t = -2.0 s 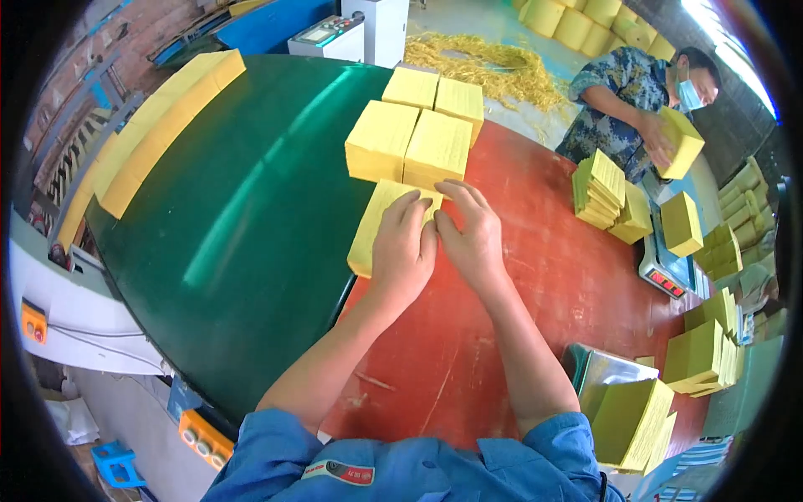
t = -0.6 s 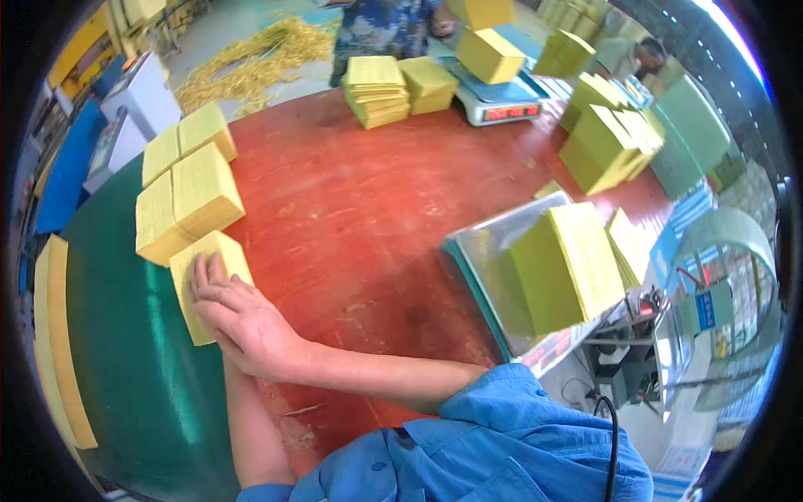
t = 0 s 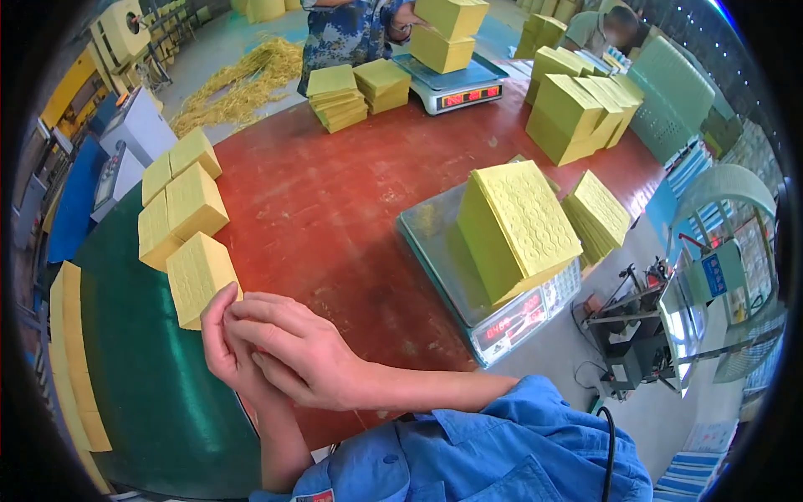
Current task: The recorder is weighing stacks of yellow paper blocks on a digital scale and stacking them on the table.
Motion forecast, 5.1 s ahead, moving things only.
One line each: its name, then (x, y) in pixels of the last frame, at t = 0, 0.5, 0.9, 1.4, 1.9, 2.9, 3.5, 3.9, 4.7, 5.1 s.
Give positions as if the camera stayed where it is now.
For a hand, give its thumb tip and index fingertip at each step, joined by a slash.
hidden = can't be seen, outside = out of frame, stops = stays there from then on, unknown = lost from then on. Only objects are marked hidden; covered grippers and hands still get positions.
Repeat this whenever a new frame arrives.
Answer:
thick stack of yellow paper sheets: (596, 216) (596, 216) (596, 216) (596, 216) (596, 216) (573, 216) (598, 259) (620, 225) (607, 214) (597, 217)
left hand: (229, 311)/(234, 290) (470, 340)/(473, 298) (522, 228)/(525, 210) (483, 243)/(501, 205) (502, 236)/(515, 220) (583, 224)/(559, 207) (615, 259)/(596, 245) (621, 236)/(603, 225) (618, 215)/(600, 215) (602, 217)/(590, 219)
right hand: (263, 351)/(237, 325) (480, 382)/(477, 355) (563, 267)/(572, 240) (557, 262)/(555, 243) (551, 252)/(552, 241) (599, 224)/(597, 201) (613, 256)/(601, 261) (643, 213)/(640, 215) (626, 205)/(608, 193) (620, 205)/(605, 197)

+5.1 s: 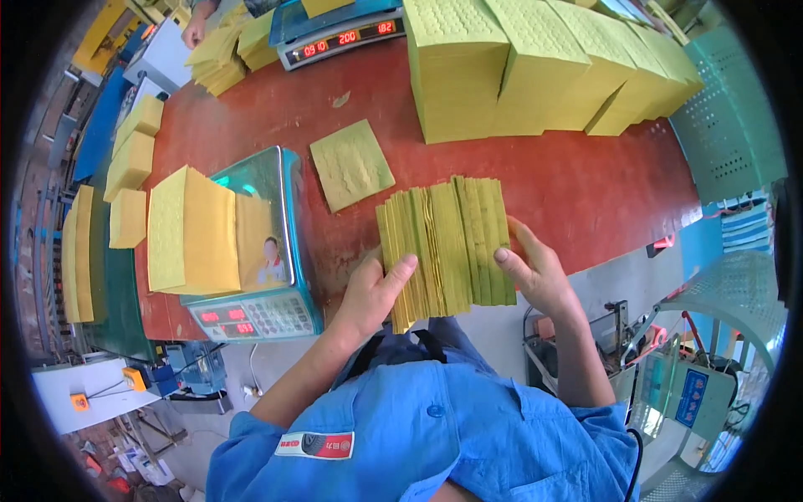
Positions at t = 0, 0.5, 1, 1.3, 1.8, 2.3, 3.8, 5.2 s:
thick stack of yellow paper sheets: (445, 248) (448, 224) (430, 211) (437, 244) (428, 247) (431, 245) (423, 249) (424, 253)
left hand: (413, 258)/(418, 248) (428, 282)/(398, 211) (421, 271)/(369, 198) (428, 271)/(404, 212) (417, 245)/(406, 217) (418, 252)/(371, 198) (400, 254)/(393, 213) (376, 257)/(385, 237)
right hand: (494, 250)/(502, 218) (471, 274)/(503, 204) (454, 261)/(489, 193) (464, 266)/(500, 193) (449, 259)/(480, 190) (459, 273)/(470, 211) (577, 248)/(560, 217) (494, 248)/(475, 228)

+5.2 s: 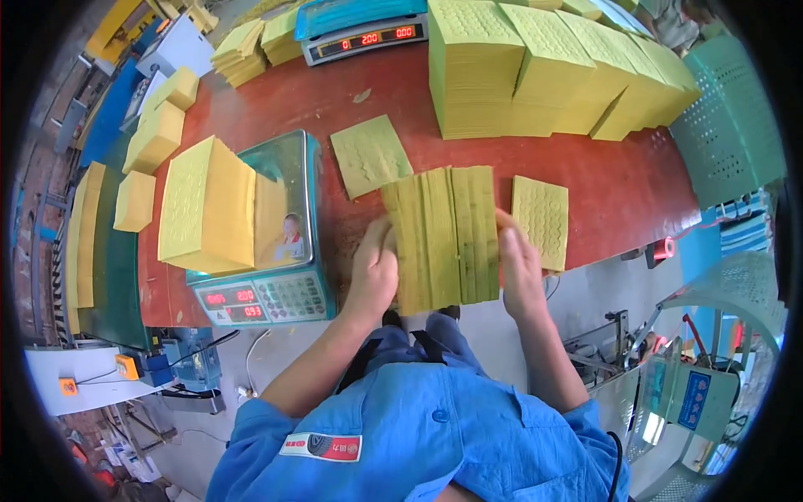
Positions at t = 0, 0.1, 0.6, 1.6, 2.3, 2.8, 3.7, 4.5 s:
thick stack of yellow paper sheets: (442, 237) (457, 209) (431, 220) (431, 263) (126, 206) (147, 181) (178, 163) (135, 209)
left hand: (394, 241)/(402, 224) (394, 246)/(399, 211) (396, 258)/(392, 226) (379, 318)/(346, 236) (85, 235)/(135, 197) (107, 204)/(155, 181) (151, 203)/(185, 178) (132, 283)/(155, 241)
right hand: (510, 232)/(490, 215) (538, 231)/(510, 204) (510, 241)/(497, 218) (450, 270)/(439, 235) (221, 135)/(204, 141) (219, 123)/(221, 130) (249, 150)/(264, 134) (240, 230)/(249, 187)

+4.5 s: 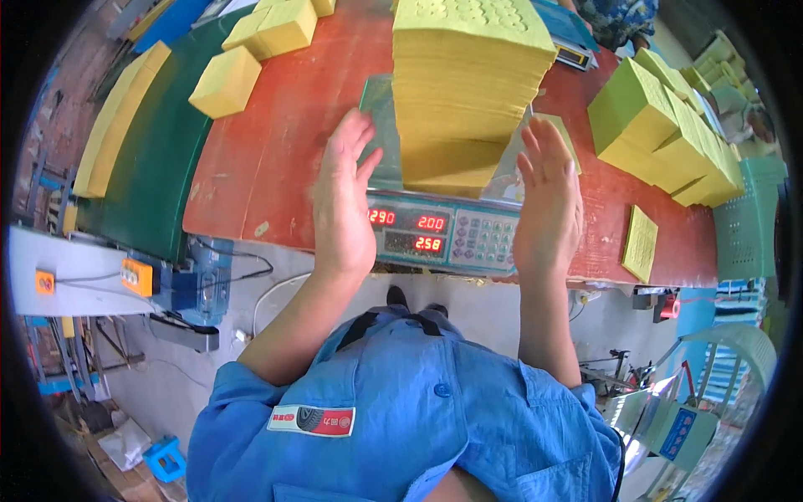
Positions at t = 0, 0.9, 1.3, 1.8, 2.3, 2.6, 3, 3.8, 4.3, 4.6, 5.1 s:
thin yellow paper sheets: hidden hidden hidden hidden outside (544, 164) (592, 225) (602, 230) (644, 248) stops
left hand: (326, 141)/(360, 110) (323, 233)/(357, 186) (410, 119)/(430, 88) (437, 44)/(450, 24) (442, 40)/(447, 28) (480, 280)/(493, 270) (543, 252)/(544, 207) (568, 246)/(567, 250) (618, 249)/(613, 255) (614, 247)/(609, 252) (613, 249)/(609, 249)
right hand: (571, 159)/(543, 124) (565, 237)/(536, 201) (568, 241)/(538, 208) (544, 219)/(512, 193) (535, 211)/(499, 183) (566, 237)/(546, 187) (590, 265)/(592, 239) (607, 260)/(610, 248) (642, 273)/(648, 264) stops

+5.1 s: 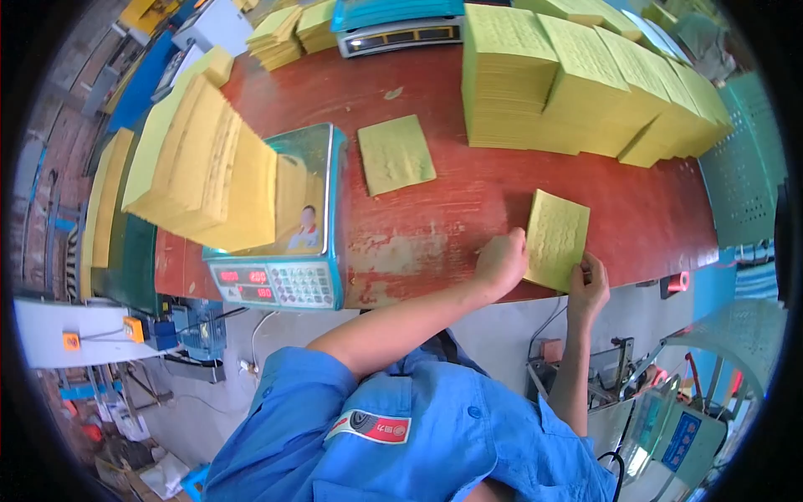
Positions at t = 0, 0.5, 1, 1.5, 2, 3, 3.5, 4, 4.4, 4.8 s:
embossed yellow paper block: (241, 198) (241, 198) (241, 198) (241, 198) (247, 246) (224, 270) hidden hidden hidden hidden
thick stack of yellow paper sheets: (176, 157) (176, 157) (176, 157) (176, 157) (206, 158) (186, 188) (198, 250) (407, 271) (635, 215) (693, 222)
thin yellow paper sheets: (557, 240) (469, 235) stops
left hand: (523, 247)/(518, 249) (473, 273)/(464, 251) (359, 297)/(356, 290) (169, 237)/(179, 222) (216, 215)/(235, 200) (160, 167)/(201, 152) (159, 227)/(212, 215) (322, 224)/(402, 226) (592, 202)/(596, 210) (660, 225)/(677, 176)
right hand: (580, 267)/(585, 254) (526, 254)/(527, 235) (489, 241)/(486, 224) (310, 217)/(306, 202) (286, 207)/(288, 189) (320, 266)/(314, 260) (331, 288)/(319, 274) (481, 311)/(470, 283) (611, 277)/(595, 264) (648, 273)/(645, 265)

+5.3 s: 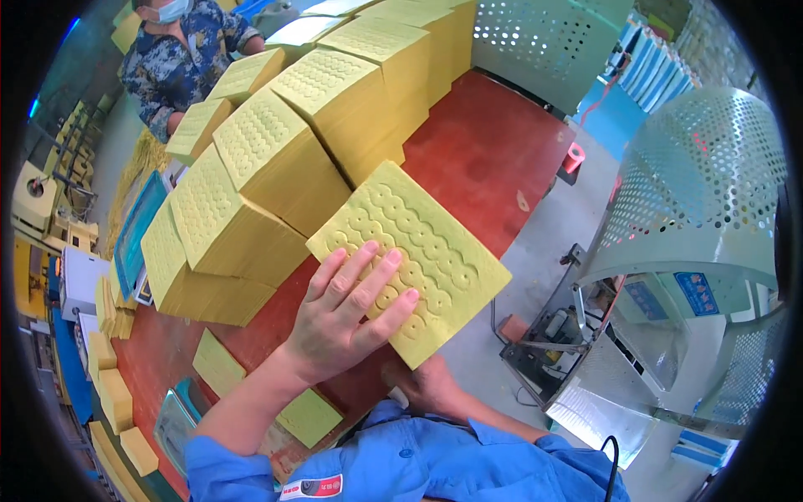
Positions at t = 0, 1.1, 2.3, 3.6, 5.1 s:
yellow paper block: (138, 452) (138, 452) (138, 452) (138, 452) (179, 491)
thick stack of yellow paper sheets: (412, 261) (503, 46) (498, 61) hidden hidden
left hand: (393, 314)/(411, 295) (500, 88)/(513, 48) (336, 403)/(323, 390) outside (193, 497)/(178, 489)
right hand: (390, 373)/(385, 343) (482, 140)/(493, 109) (443, 240)/(435, 213) outside (196, 497)/(186, 493)

